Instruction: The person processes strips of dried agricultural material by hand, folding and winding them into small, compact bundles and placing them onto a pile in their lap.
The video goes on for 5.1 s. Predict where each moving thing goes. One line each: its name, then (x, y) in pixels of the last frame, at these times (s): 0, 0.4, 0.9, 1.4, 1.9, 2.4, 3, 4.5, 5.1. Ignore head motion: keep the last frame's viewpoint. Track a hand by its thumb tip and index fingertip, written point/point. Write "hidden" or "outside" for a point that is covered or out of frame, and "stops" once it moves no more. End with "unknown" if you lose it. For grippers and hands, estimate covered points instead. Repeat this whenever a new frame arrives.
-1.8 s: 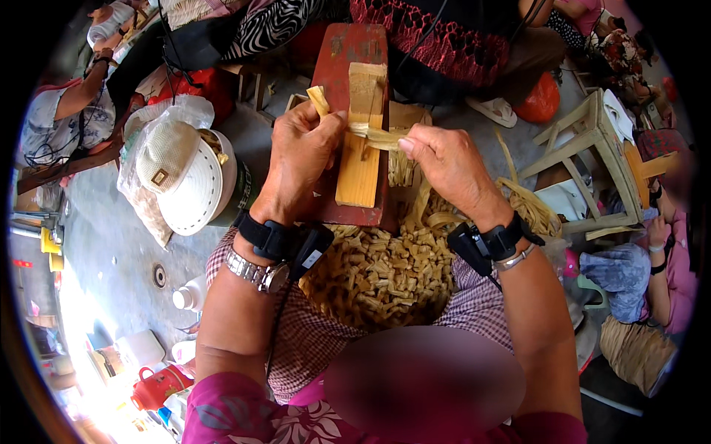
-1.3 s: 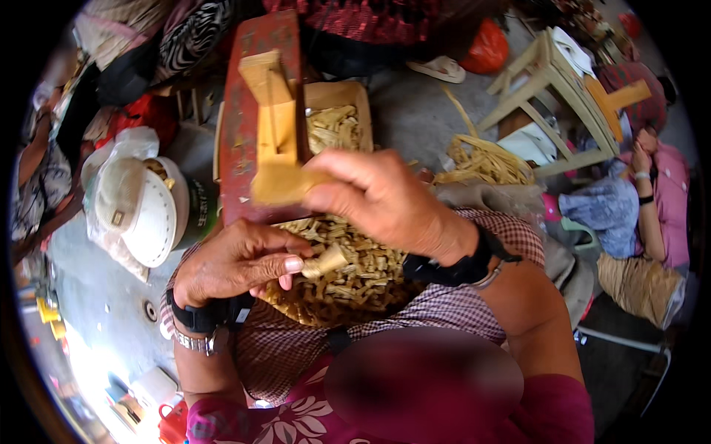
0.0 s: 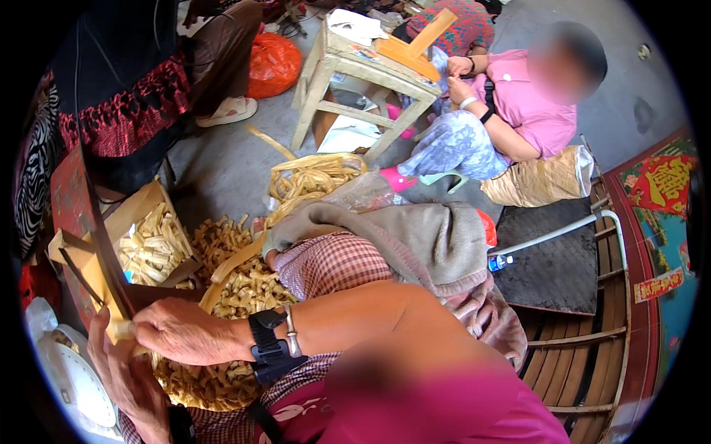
long dried yellow strip: (124, 331) (130, 357) (144, 361) (131, 349) (132, 352) (132, 358) (119, 329) (158, 401) (173, 326)
left hand: (128, 347)/(122, 333) (124, 355)/(118, 339) (154, 368)/(137, 326) (104, 343)/(134, 316) (78, 348)/(111, 346) (80, 347)/(110, 338) (93, 324)/(105, 320) (182, 382)/(200, 380) (193, 349)/(200, 344)
right hand: (141, 337)/(152, 334) (139, 363)/(142, 346) (143, 346)/(147, 351) (140, 338)/(136, 321) (162, 344)/(168, 336) (156, 358)/(173, 355) (146, 326)/(169, 326) (156, 390)/(157, 382) (199, 430)/(200, 419)

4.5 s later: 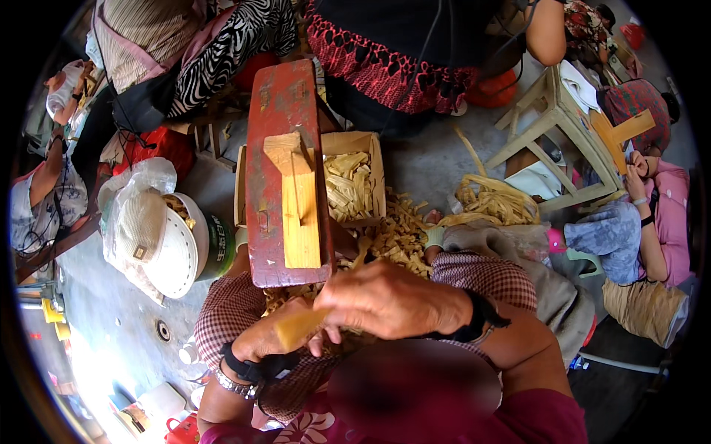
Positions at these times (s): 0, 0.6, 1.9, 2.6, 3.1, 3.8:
long dried yellow strip: (300, 326) (367, 273) (386, 341) (393, 312) (382, 322) (382, 312)
long dried yellow strip: (471, 152) (471, 152) (471, 152) (475, 152) (468, 190) (518, 234)
left hand: (337, 320)/(345, 324) (371, 301)/(377, 298) (372, 344)/(390, 324) (376, 315)/(381, 307) (365, 320)/(373, 312) (374, 307)/(375, 304)
right hand: (329, 324)/(328, 315) (333, 371)/(339, 362) (502, 192)/(505, 193) (477, 179)/(479, 179) (485, 208)/(484, 207) (505, 264)/(503, 250)

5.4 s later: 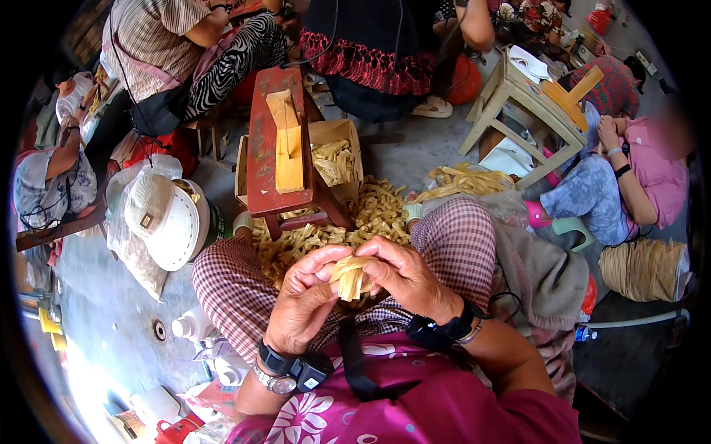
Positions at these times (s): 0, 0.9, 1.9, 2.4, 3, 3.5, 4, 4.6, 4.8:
long dried yellow strip: (351, 275) (346, 263) (295, 140) (323, 134) (327, 259) (339, 244) (326, 255) (324, 272) (335, 271)
left hand: (339, 287)/(343, 248) (284, 237)/(328, 237) (264, 132)/(274, 140) (271, 155)/(277, 172) (311, 239)/(337, 245) (311, 247)/(319, 260) (320, 264)/(319, 259) (321, 270)/(325, 251) (336, 275)/(336, 238)
right hand: (364, 263)/(357, 262) (380, 265)/(392, 263) (332, 136)/(347, 143) (332, 142)/(340, 148) (312, 311)/(315, 304) (346, 243)/(338, 227) (335, 248)/(334, 264) (334, 260)/(332, 263) (344, 249)/(332, 265)

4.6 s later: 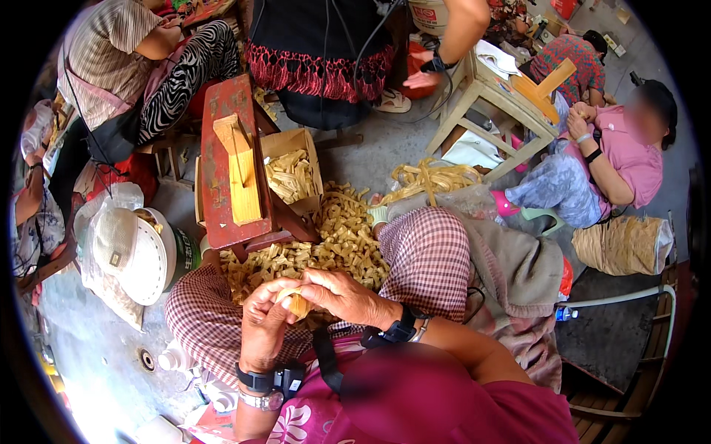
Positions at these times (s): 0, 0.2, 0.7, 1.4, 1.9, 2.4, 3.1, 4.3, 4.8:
long dried yellow strip: (294, 302) (305, 300) (307, 301) (301, 278) (274, 280) (247, 157) (296, 284) (300, 304) (299, 319)
left hand: (291, 301)/(293, 281) (307, 304)/(302, 268) (279, 285)/(312, 280) (270, 267)/(291, 266) (242, 268)/(243, 267) (223, 157)/(227, 162) (287, 281)/(313, 289) (305, 319)/(303, 315) (303, 321)/(295, 307)
right hand: (303, 289)/(302, 289) (311, 277)/(302, 291) (314, 278)/(304, 265) (334, 282)/(338, 280) (303, 278)/(315, 284) (268, 155)/(283, 156) (289, 343)/(293, 332) (306, 299)/(316, 304) (302, 316)/(309, 309)

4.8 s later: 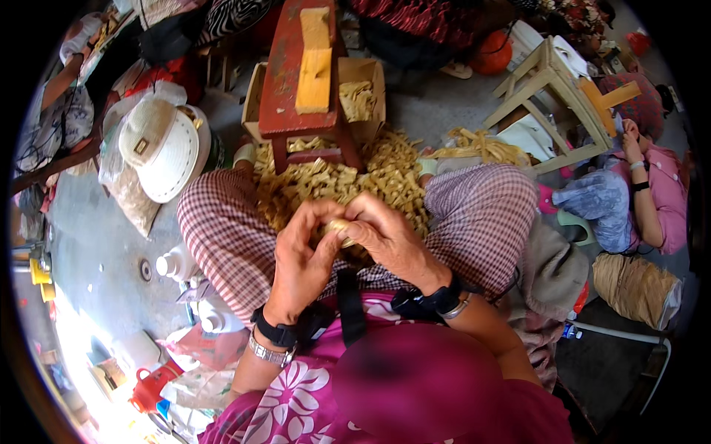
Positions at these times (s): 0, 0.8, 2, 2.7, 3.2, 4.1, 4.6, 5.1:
long dried yellow strip: (339, 230) (348, 217) (335, 209) (320, 59) hidden hidden hidden hidden
long dried yellow strip: (482, 148) (482, 148) (482, 148) hidden hidden (487, 167) (495, 163) (461, 116)
left hand: (342, 234)/(338, 215) (350, 220)/(352, 196) (325, 194)/(331, 196) (299, 47)/(304, 55) (289, 66)/(292, 77) (347, 200)/(335, 202) (348, 200)/(336, 197) (347, 210)/(338, 201)
right hand: (346, 223)/(352, 223) (365, 202)/(343, 212) (353, 211)/(361, 211) (347, 63)/(351, 62) (366, 74)/(363, 78) (487, 206)/(483, 193) (492, 183)/(492, 182) (471, 127)/(474, 130)

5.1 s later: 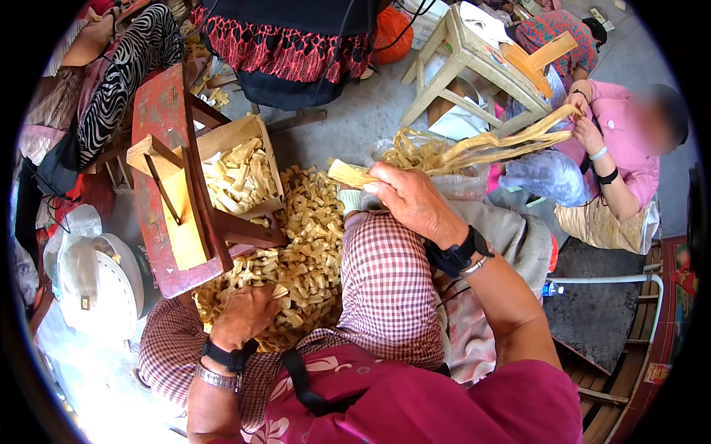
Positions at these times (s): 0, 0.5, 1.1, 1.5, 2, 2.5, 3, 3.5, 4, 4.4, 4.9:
long dried yellow strip: (358, 175) (347, 293) (257, 400) (233, 378) (255, 307) (262, 331) (274, 332) (283, 363) (268, 350) (268, 330) (215, 290)
left hand: (280, 304)/(268, 296) (289, 302)/(282, 289) (189, 326)/(266, 342) (116, 371)/(144, 392) (238, 327)/(229, 323) (240, 336)/(245, 307) (275, 336)/(273, 297) (244, 350)/(295, 352) (222, 334)/(271, 331) (268, 325)/(271, 321) (178, 288)/(182, 287)
right hand: (372, 187)/(378, 184) (237, 377)/(247, 360) outside (249, 404)/(213, 385) (252, 288)/(255, 286) (266, 326)/(265, 310) (272, 314)/(268, 289) (322, 329)/(301, 306) (295, 342)/(294, 336) (286, 331)/(292, 328) (241, 295)/(263, 291)

